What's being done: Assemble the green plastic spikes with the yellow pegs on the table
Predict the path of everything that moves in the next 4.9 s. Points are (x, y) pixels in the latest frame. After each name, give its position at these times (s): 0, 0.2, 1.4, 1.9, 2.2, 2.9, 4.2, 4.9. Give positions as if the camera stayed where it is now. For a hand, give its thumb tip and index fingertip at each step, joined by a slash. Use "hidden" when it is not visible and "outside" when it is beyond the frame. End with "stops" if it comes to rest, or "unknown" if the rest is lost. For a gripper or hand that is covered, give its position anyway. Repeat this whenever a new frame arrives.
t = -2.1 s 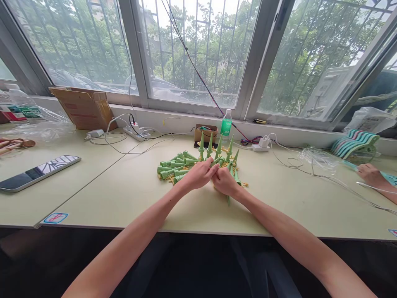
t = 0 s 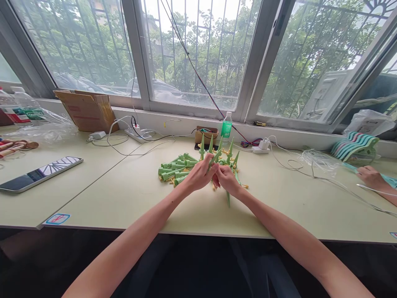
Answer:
green plastic spike: (215, 158) (213, 158) (218, 155) (215, 163) (217, 166) (218, 174) (211, 164) (213, 165)
left hand: (218, 165)/(217, 163) (216, 162)/(216, 163) (215, 160)/(215, 155) (211, 156)/(214, 162) (214, 158)/(215, 161) (217, 163)/(217, 158) (210, 152)/(218, 161) (214, 156)/(216, 160)
right hand: (215, 163)/(215, 181) (215, 163)/(215, 179) (220, 158)/(219, 170) (220, 161)/(219, 170) (219, 160)/(220, 170) (221, 159)/(223, 172) (219, 161)/(221, 172) (219, 160)/(220, 169)

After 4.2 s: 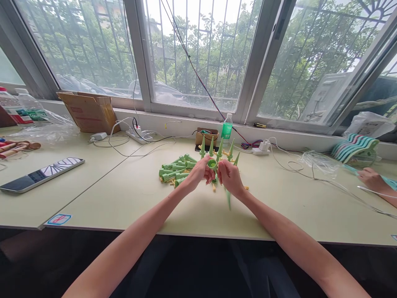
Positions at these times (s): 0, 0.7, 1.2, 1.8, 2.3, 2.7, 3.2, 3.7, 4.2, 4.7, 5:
left hand: (211, 153)/(218, 162) (214, 157)/(216, 162) (212, 157)/(214, 161) (212, 157)/(214, 162) (214, 158)/(214, 161) (214, 158)/(214, 160) (218, 164)/(214, 157) (219, 167)/(215, 160) (219, 166)/(214, 159) (211, 154)/(210, 160) (215, 157)/(212, 166)

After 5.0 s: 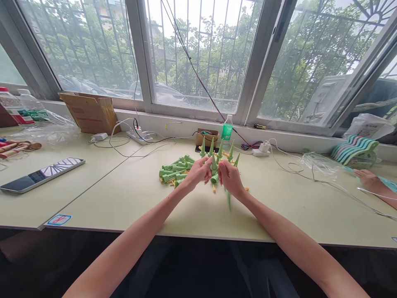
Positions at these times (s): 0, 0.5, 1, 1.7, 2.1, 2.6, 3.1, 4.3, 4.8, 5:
green plastic spike: (214, 165) (216, 168) (217, 174) (216, 165) (212, 163) (217, 162) (215, 162) (215, 175) (215, 164) (216, 166)
left hand: (215, 158)/(212, 167) (216, 160)/(214, 161) (219, 167)/(216, 161) (214, 158)/(212, 159) (211, 155)/(214, 168) (219, 168)/(218, 161) (219, 172)/(218, 154) (217, 166)/(214, 164) (218, 168)/(215, 163) (216, 161)/(213, 158)

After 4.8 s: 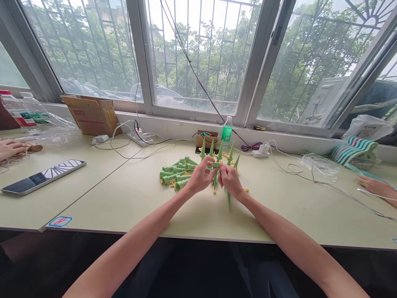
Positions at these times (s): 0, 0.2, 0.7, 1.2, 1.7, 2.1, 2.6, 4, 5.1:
left hand: (219, 169)/(216, 164) (216, 162)/(213, 160) (214, 160)/(213, 168) (214, 162)/(214, 167) (218, 165)/(216, 157) (219, 169)/(219, 162) (220, 171)/(220, 169) (222, 171)/(218, 176) (220, 171)/(217, 176)

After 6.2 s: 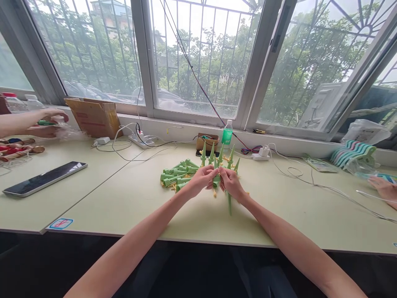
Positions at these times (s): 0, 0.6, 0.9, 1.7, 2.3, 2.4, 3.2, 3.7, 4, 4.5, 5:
green plastic spike: (216, 165) (217, 166) (217, 166) (217, 165) (217, 164) (218, 164) (214, 175) (212, 176) (212, 176) hidden hidden
left hand: (221, 169)/(216, 175) (219, 168)/(217, 176) (218, 169)/(215, 179) (217, 166)/(221, 172) (217, 167)/(218, 173) (216, 166)/(214, 172) (210, 176)/(209, 177) (208, 169)/(209, 170) (208, 166)/(209, 166) (212, 170)/(213, 171) (212, 172)/(215, 173)
right hand: (220, 168)/(222, 179) (213, 173)/(222, 182) (211, 176)/(220, 183) (211, 174)/(222, 183) (212, 175)/(222, 183) (216, 170)/(222, 183) (218, 171)/(224, 180) (212, 183)/(218, 188) (211, 188)/(218, 191) (213, 191)/(217, 193) (216, 191)/(217, 194)

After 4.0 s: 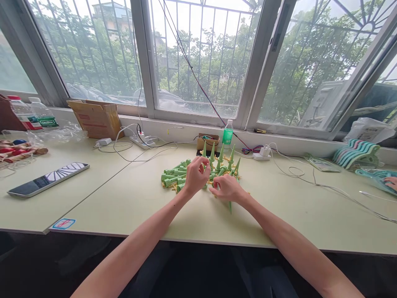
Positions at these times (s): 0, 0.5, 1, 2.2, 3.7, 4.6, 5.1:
small yellow peg: (212, 190) (213, 191) (214, 189) (215, 172) stops
left hand: (209, 166)/(210, 166) (212, 170)/(214, 171) (213, 172)/(215, 173) (214, 172)/(216, 172) (211, 169)/(215, 167) stops
right hand: (212, 188)/(219, 191) (214, 191)/(217, 193) (217, 191)/(218, 194) (214, 177)/(215, 180) (213, 174)/(212, 178) (212, 176)/(211, 180) (211, 177)/(211, 181)

